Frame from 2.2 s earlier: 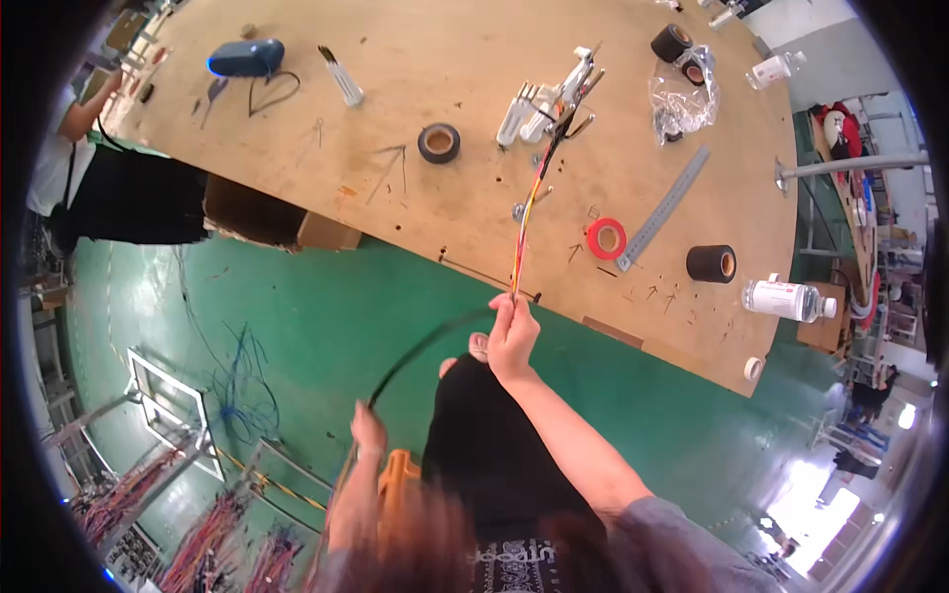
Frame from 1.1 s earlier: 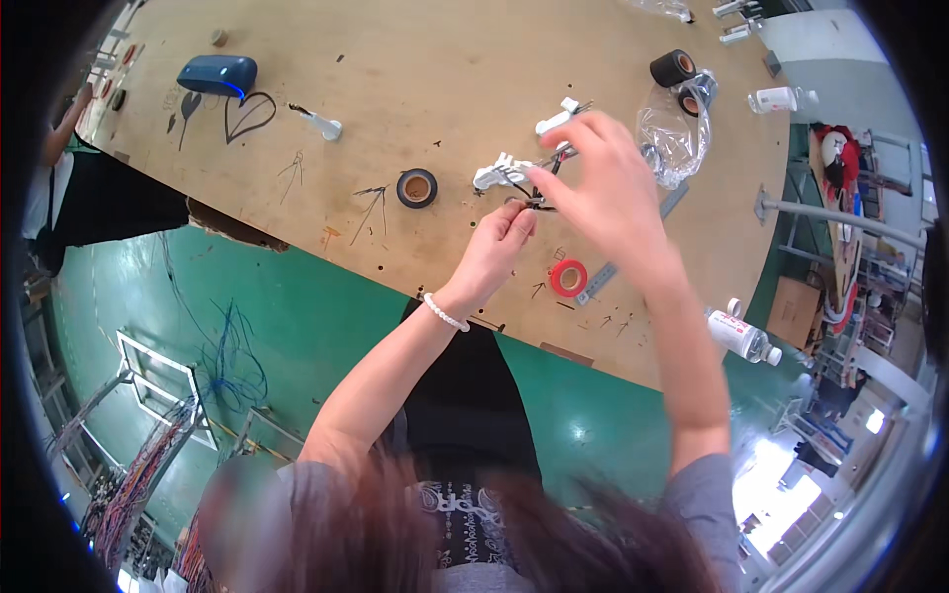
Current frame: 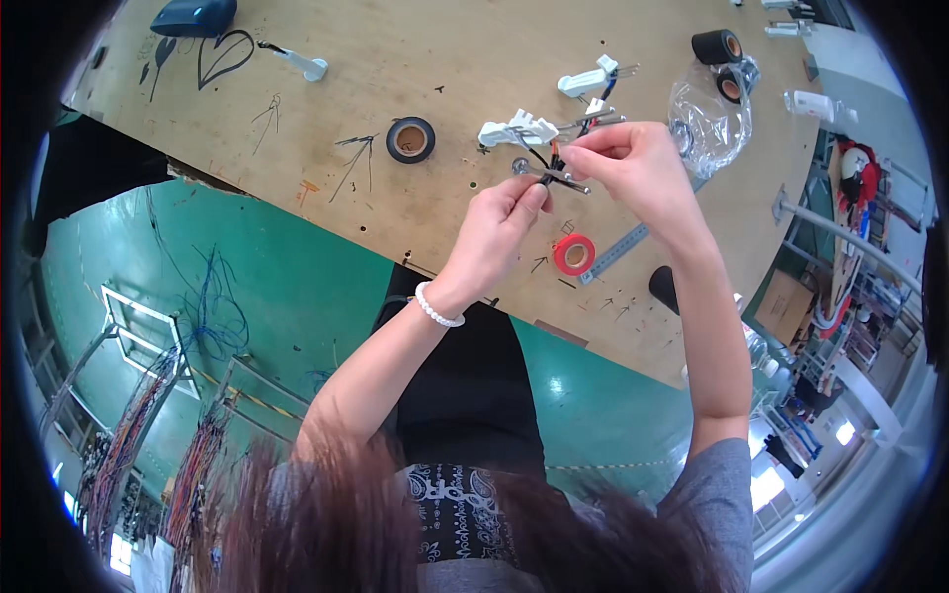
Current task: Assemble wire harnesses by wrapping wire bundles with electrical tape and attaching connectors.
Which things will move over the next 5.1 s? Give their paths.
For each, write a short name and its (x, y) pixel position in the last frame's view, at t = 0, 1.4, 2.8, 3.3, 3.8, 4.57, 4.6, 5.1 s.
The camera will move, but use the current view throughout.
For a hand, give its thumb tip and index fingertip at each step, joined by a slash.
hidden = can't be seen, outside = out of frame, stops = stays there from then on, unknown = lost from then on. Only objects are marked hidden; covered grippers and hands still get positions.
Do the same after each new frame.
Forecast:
black electrical tape roll: (411, 139) (411, 139) (560, 201) (555, 215) (505, 168) (563, 205) (572, 215) (504, 165)
multicolored wire harness with black sleeve: (546, 178) (541, 172) (529, 181) (527, 184) (532, 182) (526, 185) (522, 190) (531, 181)
left hand: (541, 189)/(547, 211) (542, 179)/(544, 197) (521, 192)/(518, 181) (532, 203)/(532, 184) (512, 170)/(534, 218) (513, 174)/(522, 214) (513, 180)/(520, 214) (521, 169)/(527, 218)
right hand: (569, 152)/(573, 153) (543, 153)/(549, 156) (567, 224)/(553, 198) (553, 239)/(565, 211) (552, 213)/(561, 189) (540, 215)/(560, 202) (553, 223)/(573, 211) (562, 208)/(580, 199)

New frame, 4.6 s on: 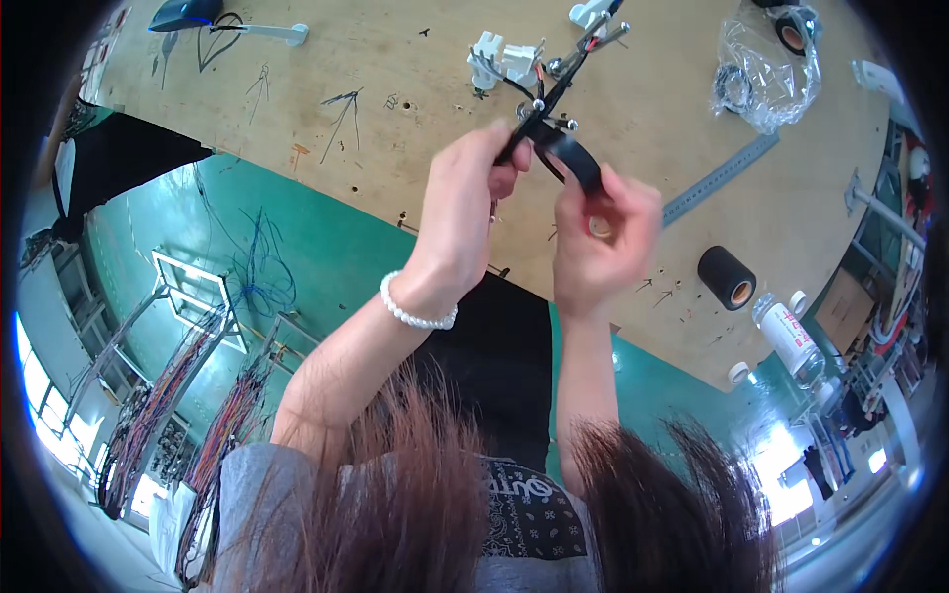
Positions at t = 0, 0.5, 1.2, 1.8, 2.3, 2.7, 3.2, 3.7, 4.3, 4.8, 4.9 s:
black electrical tape roll: (577, 166) (471, 102) (505, 146) (535, 187) (476, 121) (535, 189) (476, 132) (468, 140) (458, 135) (537, 213) (513, 215)
multicolored wire harness with black sleeve: (519, 136) (528, 125) (571, 78) (506, 146) (528, 132) (503, 156) (524, 143) (525, 140) (517, 150) (515, 156) (511, 166)
left hand: (507, 125)/(517, 167) (510, 109)/(527, 171) (556, 167)/(546, 151) (513, 169)/(510, 178) (500, 125)/(500, 202) (504, 175)/(500, 201) (493, 137)/(502, 204) (496, 134)/(505, 210) (499, 164)/(509, 216) (493, 187)/(502, 210) (486, 208)/(484, 208)
right hand: (565, 179)/(589, 164) (567, 158)/(590, 146) (497, 139)/(480, 104) (541, 195)/(563, 173) (527, 161)/(548, 122) (531, 188)/(550, 182) (562, 178)/(534, 154) (548, 149)/(506, 133) (615, 178)/(570, 162) (545, 216)/(535, 208) (512, 228)/(506, 229)

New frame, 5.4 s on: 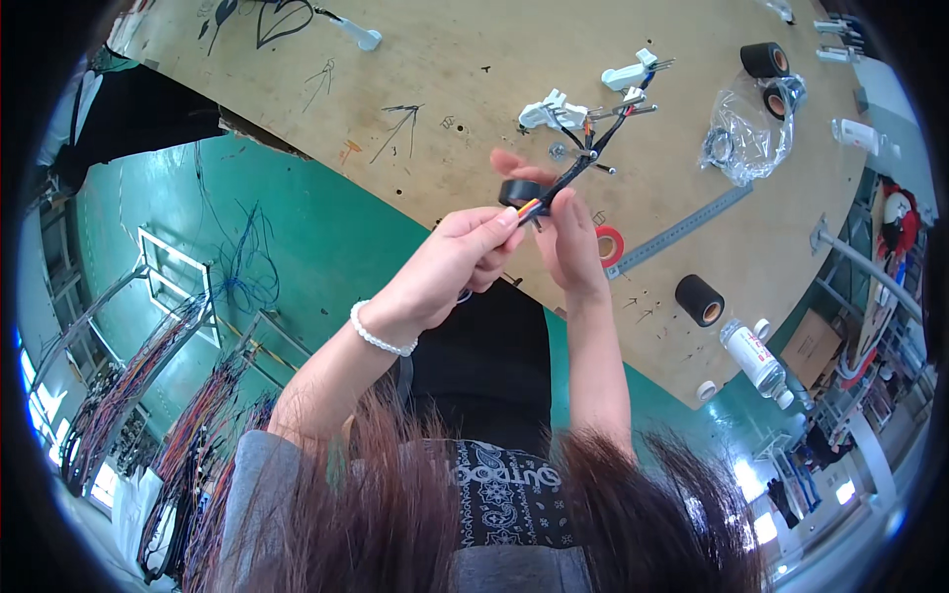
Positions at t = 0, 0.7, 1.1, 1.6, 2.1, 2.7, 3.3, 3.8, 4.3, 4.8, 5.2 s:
black electrical tape roll: (522, 196) (512, 186) (514, 202) (517, 214) (521, 227) (505, 195) stops
multicolored wire harness with black sleeve: (549, 196) (526, 213) (531, 192) (502, 230) (521, 192) (513, 220) (470, 299) (449, 322) (433, 354) (423, 337) (454, 302)
left hand: (510, 210)/(506, 247) (506, 231)/(506, 244) (497, 198)/(494, 233) (506, 225)/(496, 238) (500, 195)/(478, 232) (496, 225)/(500, 249) (431, 368)/(428, 350) (388, 426)/(383, 423) (344, 479)/(338, 467) (332, 455)/(323, 439) (332, 423)/(324, 408)
right hand: (570, 188)/(523, 161) (540, 178)/(556, 198) (542, 201)/(512, 193) (503, 172)/(536, 174) (531, 236)/(523, 213) (533, 268)/(516, 244) (464, 303)/(444, 315) (445, 324)/(428, 332) (441, 361)/(418, 356) (449, 322)/(425, 309) (533, 202)/(500, 196)

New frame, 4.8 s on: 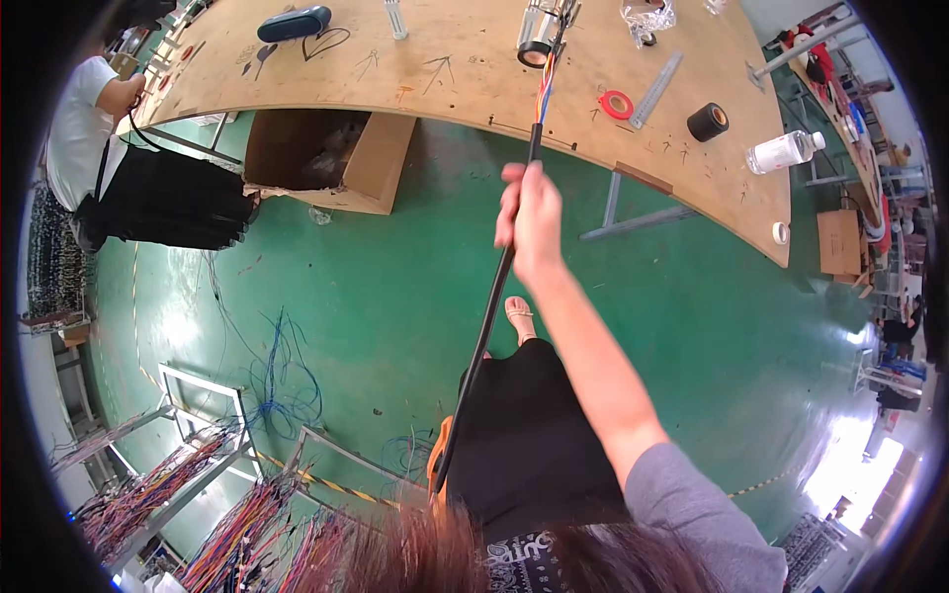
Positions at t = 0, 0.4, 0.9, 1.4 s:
multicolored wire harness with black sleeve: (512, 245) (528, 199) (519, 189) (538, 195)
left hand: (426, 523)/(410, 504) (418, 489)/(403, 472) (404, 461)/(391, 445) (392, 435)/(377, 417)
right hand: (536, 168)/(507, 181) (552, 68)/(529, 83) (551, 60)/(531, 76) (557, 76)/(539, 94)

